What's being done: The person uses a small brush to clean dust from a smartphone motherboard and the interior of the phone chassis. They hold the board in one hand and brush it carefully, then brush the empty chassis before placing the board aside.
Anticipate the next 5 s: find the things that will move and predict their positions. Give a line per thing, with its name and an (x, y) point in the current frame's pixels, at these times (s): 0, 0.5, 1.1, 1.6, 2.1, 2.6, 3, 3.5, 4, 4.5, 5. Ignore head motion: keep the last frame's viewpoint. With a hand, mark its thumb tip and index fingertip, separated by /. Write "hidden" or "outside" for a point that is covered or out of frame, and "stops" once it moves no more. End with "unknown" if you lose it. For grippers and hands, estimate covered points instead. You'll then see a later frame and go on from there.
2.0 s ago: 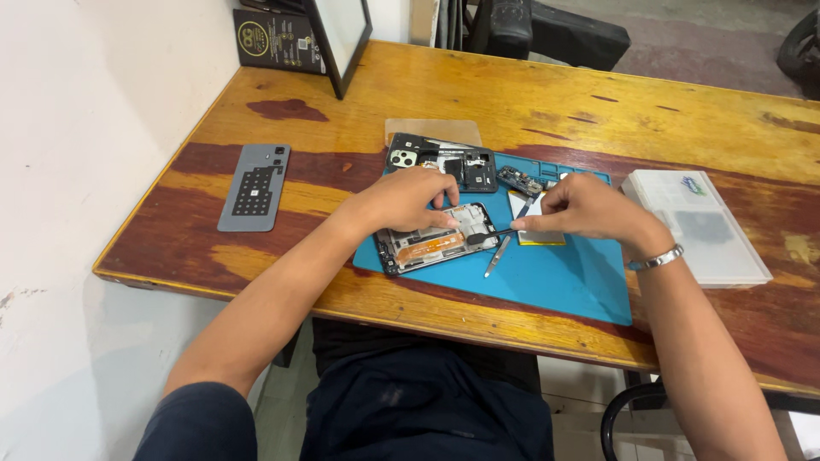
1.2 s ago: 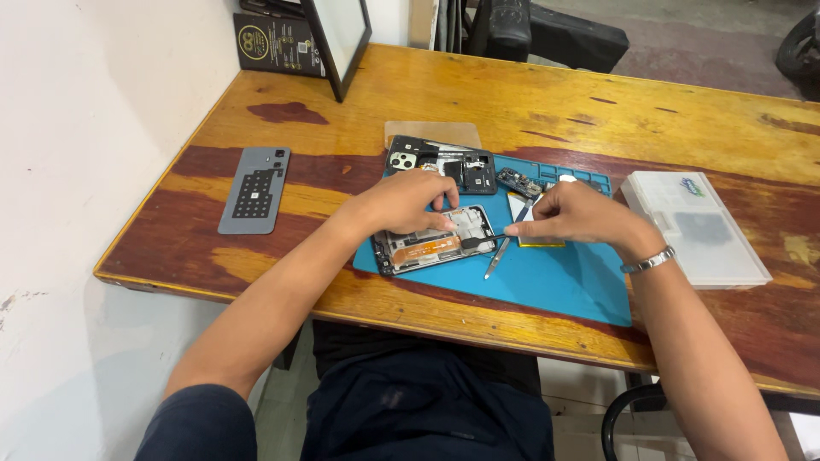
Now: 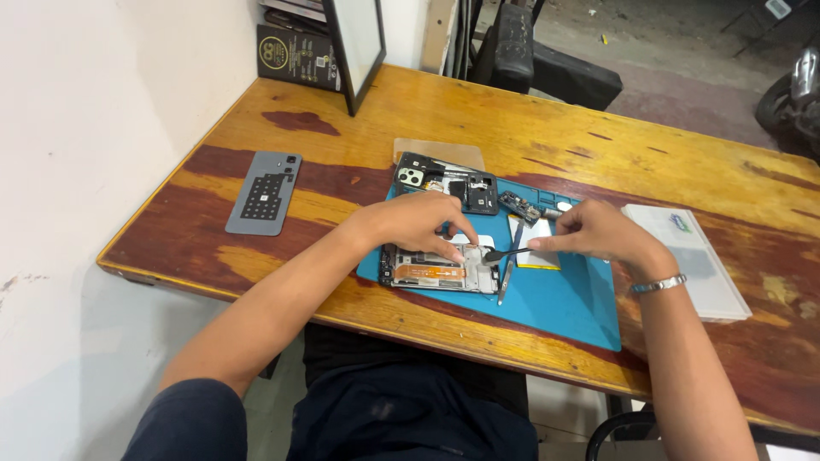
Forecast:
small black cleaning brush: (520, 250) (512, 243) (498, 246) (510, 244) (510, 243) (524, 244) (523, 249) (500, 260) stops
left hand: (459, 265)/(475, 246) (459, 265)/(476, 245) (462, 269)/(478, 246) (445, 268)/(449, 240) (450, 260)/(451, 243) (451, 260)/(461, 236) stops
right hand: (533, 248)/(569, 256) (527, 242)/(558, 246) (516, 247)/(549, 249) (526, 245)/(564, 250) (523, 244)/(562, 250) (535, 245)/(570, 253) (536, 250)/(571, 256) (515, 260)/(555, 266) stops

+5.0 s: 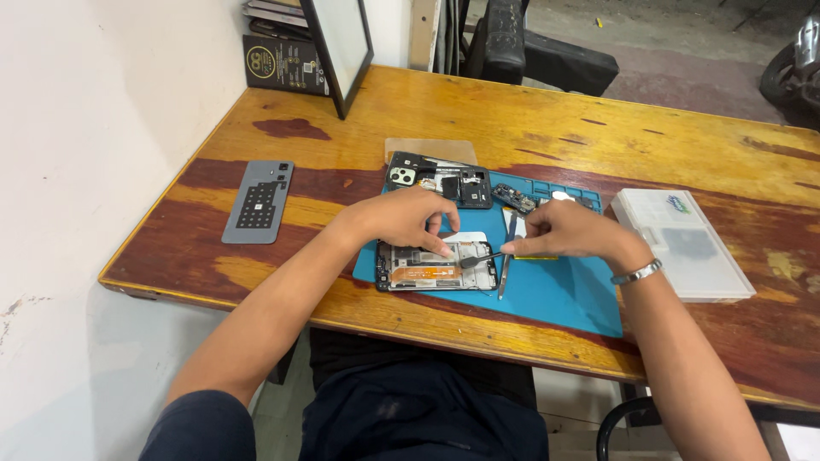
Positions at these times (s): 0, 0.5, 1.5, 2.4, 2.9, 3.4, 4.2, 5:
small black cleaning brush: (496, 255) (502, 265) (511, 260) (478, 265) (485, 260) (469, 267) (462, 269) (481, 250)
left hand: (445, 256)/(452, 232) (446, 256)/(450, 231) (443, 255)/(449, 231) (445, 258)/(451, 232) (446, 255)/(452, 230) (445, 258)/(451, 230) (445, 258)/(451, 230) (446, 229)/(451, 230)
right hand: (509, 254)/(546, 255) (510, 262)/(552, 261) (520, 257)/(555, 255) (486, 264)/(516, 262) (504, 264)/(497, 267) (493, 268)/(510, 275) (485, 274)/(515, 273) (508, 246)/(525, 247)

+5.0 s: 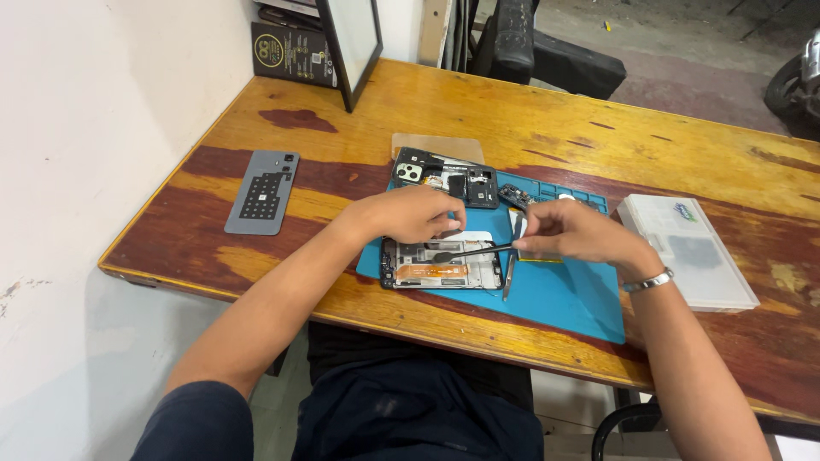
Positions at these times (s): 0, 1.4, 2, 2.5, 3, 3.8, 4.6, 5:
small black cleaning brush: (489, 250) (482, 243) (492, 243) (499, 248) (501, 247) (479, 266) (474, 250) (488, 242)
right hand: (517, 247)/(534, 249) (511, 248)/(538, 247) (517, 246)/(545, 246) (520, 251)/(551, 250) (523, 246)/(550, 249) (504, 265)/(535, 265) (501, 259)/(530, 256) (516, 249)/(536, 250)

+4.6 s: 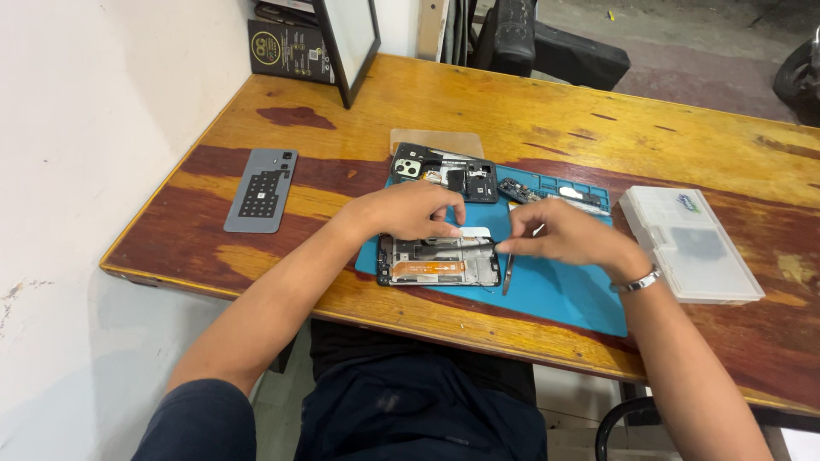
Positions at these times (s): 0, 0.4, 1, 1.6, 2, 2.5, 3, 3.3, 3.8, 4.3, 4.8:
small black cleaning brush: (474, 246) (489, 237) (487, 245) (494, 230) (496, 204) (437, 202) (423, 239) (433, 224) (451, 223) (487, 220) (515, 226)
left hand: (457, 237)/(458, 223) (456, 235)/(458, 224) (421, 255)/(406, 221) (410, 239)/(401, 235) (407, 237)/(402, 235) (402, 239)/(406, 235) (402, 236)/(402, 232) (407, 242)/(406, 243) (431, 263)/(419, 248) (435, 275)/(437, 260) (437, 276)/(424, 244)
right hand: (502, 254)/(531, 251) (517, 244)/(537, 245) (512, 253)/(543, 251) (515, 236)/(542, 237) (524, 192)/(539, 225) (447, 246)/(458, 234) (462, 256)/(456, 239) (464, 244)/(463, 237) (462, 262)/(467, 251) (500, 212)/(522, 239) (530, 234)/(546, 238)

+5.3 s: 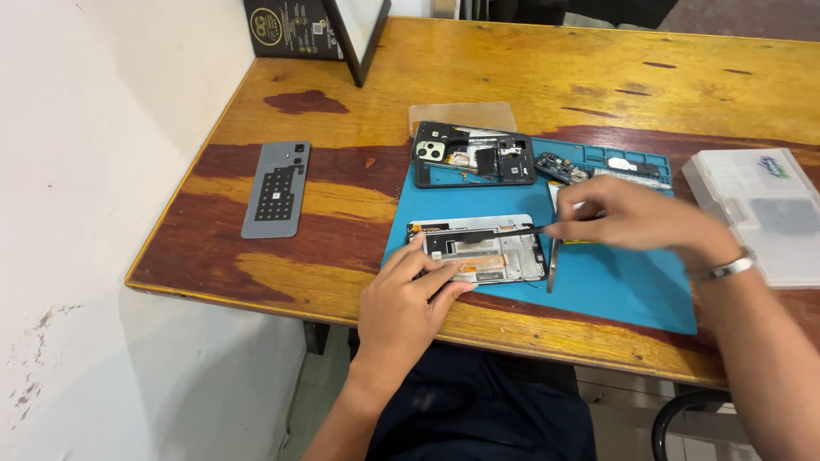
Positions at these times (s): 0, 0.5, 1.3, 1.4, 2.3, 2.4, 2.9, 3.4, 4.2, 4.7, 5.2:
small black cleaning brush: (532, 230) (521, 233) (507, 244) (531, 239) (509, 244) (532, 234) (532, 236) (525, 233) (518, 231) (526, 228) (531, 227)
right hand: (550, 239)/(592, 237) (537, 244)/(576, 246) (527, 252)/(561, 255) (544, 246)/(578, 250) (525, 247)/(566, 251) (541, 240)/(584, 243) (542, 243)/(588, 243) (532, 239)/(579, 242) (528, 233)/(576, 239) (536, 232)/(576, 242) (542, 229)/(586, 235)

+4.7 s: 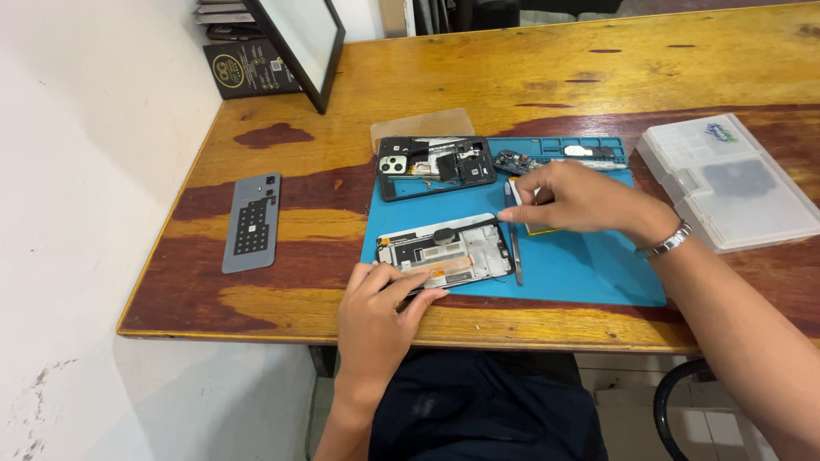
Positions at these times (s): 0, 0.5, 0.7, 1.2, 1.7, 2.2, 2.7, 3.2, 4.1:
small black cleaning brush: (493, 220) (498, 219) (461, 245) (454, 236) (452, 237) (454, 235) (447, 237) (457, 230) (476, 224)
right hand: (503, 223)/(544, 228) (508, 219)/(551, 220) (479, 244)/(522, 242) (472, 238)/(521, 240) (467, 240)/(513, 242) (472, 242)/(520, 242) (463, 243)/(514, 244) (467, 233)/(522, 221) (484, 227)/(544, 212)

